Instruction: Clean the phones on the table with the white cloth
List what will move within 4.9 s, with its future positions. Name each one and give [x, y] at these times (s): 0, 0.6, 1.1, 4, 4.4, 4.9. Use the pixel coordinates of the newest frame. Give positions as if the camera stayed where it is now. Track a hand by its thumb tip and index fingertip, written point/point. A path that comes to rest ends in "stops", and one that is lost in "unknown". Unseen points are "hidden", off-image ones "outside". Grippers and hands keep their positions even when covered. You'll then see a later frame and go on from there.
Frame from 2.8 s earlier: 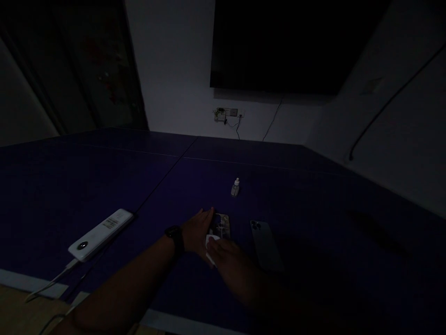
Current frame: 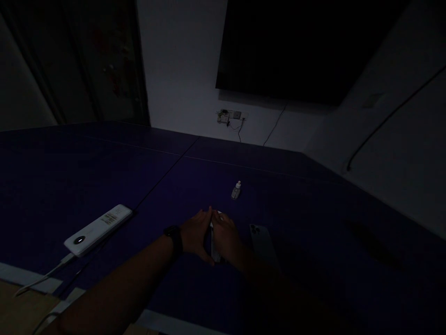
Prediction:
white cloth: [218, 217] [223, 221] [226, 273] [295, 224] [283, 232] [275, 240]
blue-gray phone with black screen: [264, 248] [264, 248] [264, 248] [294, 260] [274, 255] [275, 255]
left hand: [214, 270]/[215, 208] [212, 270]/[215, 209] [209, 266]/[213, 209] [288, 251]/[277, 238] [262, 291]/[257, 230] [265, 275]/[247, 225]
right hand: [216, 228]/[209, 214] [233, 231]/[223, 217] [234, 277]/[219, 259] [300, 226]/[285, 219] [293, 244]/[277, 231] [288, 257]/[270, 233]

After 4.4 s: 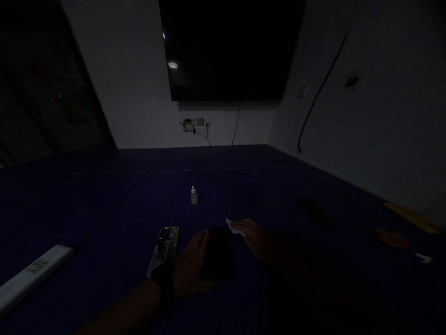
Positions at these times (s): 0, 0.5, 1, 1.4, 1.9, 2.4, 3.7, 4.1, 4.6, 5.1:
white cloth: [233, 226] [230, 236] [230, 234] [228, 239] [231, 240] [230, 238] [230, 229] [228, 228] [229, 232] [234, 233]
left hand: [216, 293]/[210, 232] [217, 276]/[204, 229] [205, 246]/[192, 218] [219, 294]/[216, 224] [220, 291]/[213, 223] [220, 285]/[213, 227] [221, 286]/[214, 228] unknown
right hand: [243, 236]/[228, 227] [244, 249]/[224, 231] [243, 247]/[223, 229] [242, 249]/[221, 234] [241, 249]/[224, 237] [242, 249]/[224, 237] [242, 241]/[225, 231] stops

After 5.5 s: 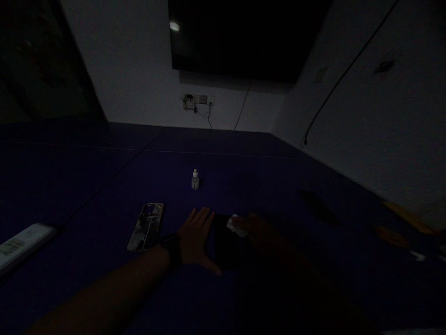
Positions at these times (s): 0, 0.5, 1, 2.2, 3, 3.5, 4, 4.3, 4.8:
white cloth: [236, 225] [232, 226] [226, 222] [227, 222] [231, 217] [231, 216] [225, 222] [220, 220] [227, 221]
right hand: [248, 232]/[229, 224] [238, 238]/[226, 226] [239, 238]/[224, 226] [234, 233]/[224, 229] [241, 231]/[225, 221] [240, 229]/[224, 218] [232, 233]/[217, 227] [229, 234]/[212, 227] [236, 234]/[217, 227]

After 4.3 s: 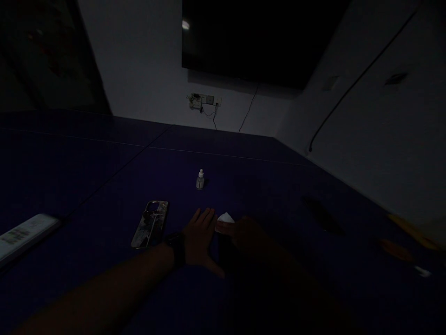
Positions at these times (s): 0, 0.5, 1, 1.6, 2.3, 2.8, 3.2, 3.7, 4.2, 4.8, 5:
white cloth: [225, 221] [232, 223] [235, 223] [242, 235] [235, 238] [244, 234] [243, 226] [241, 229] [246, 231] [244, 236] [241, 238]
right hand: [234, 237]/[216, 228] [241, 237]/[222, 229] [246, 241]/[227, 227] [252, 252]/[232, 245] [250, 255]/[228, 246] [254, 250]/[236, 244] [253, 247]/[235, 233] [255, 253]/[233, 234] [257, 248]/[242, 242] [247, 241]/[242, 225] [247, 239]/[239, 232]

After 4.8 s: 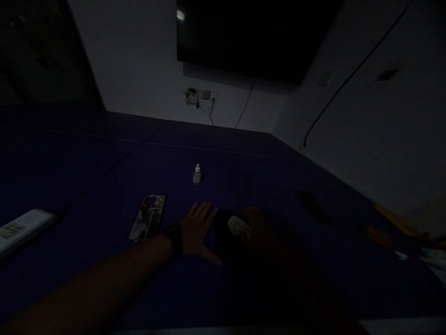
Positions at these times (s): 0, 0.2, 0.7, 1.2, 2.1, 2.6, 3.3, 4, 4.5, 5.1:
white cloth: [239, 227] [236, 229] [226, 238] [230, 236] [227, 222] [222, 223] [221, 226] [227, 230] [221, 247] [238, 263]
right hand: [242, 231]/[237, 217] [242, 230]/[234, 224] [230, 240]/[224, 237] [234, 238]/[225, 238] [228, 228]/[220, 225] [227, 229]/[216, 225] [225, 232]/[216, 229] [233, 236]/[221, 231] [224, 257]/[214, 250] [238, 262]/[232, 263]

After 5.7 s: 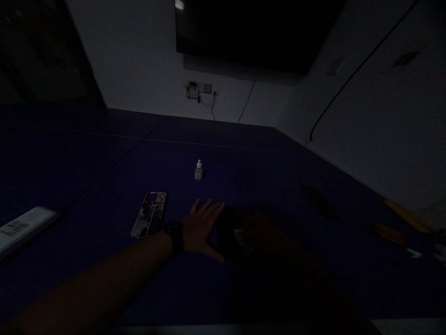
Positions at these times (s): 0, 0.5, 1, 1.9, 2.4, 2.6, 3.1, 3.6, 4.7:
white cloth: [242, 239] [239, 240] [238, 248] [233, 235] [235, 248] [232, 224] [236, 247] [228, 210] [232, 214]
right hand: [241, 239]/[236, 239] [238, 242]/[234, 241] [233, 246]/[231, 242] [226, 233]/[240, 232] [226, 250]/[240, 243] [227, 221]/[238, 223] [227, 247]/[242, 243] [224, 207]/[234, 211] [228, 210]/[235, 212]

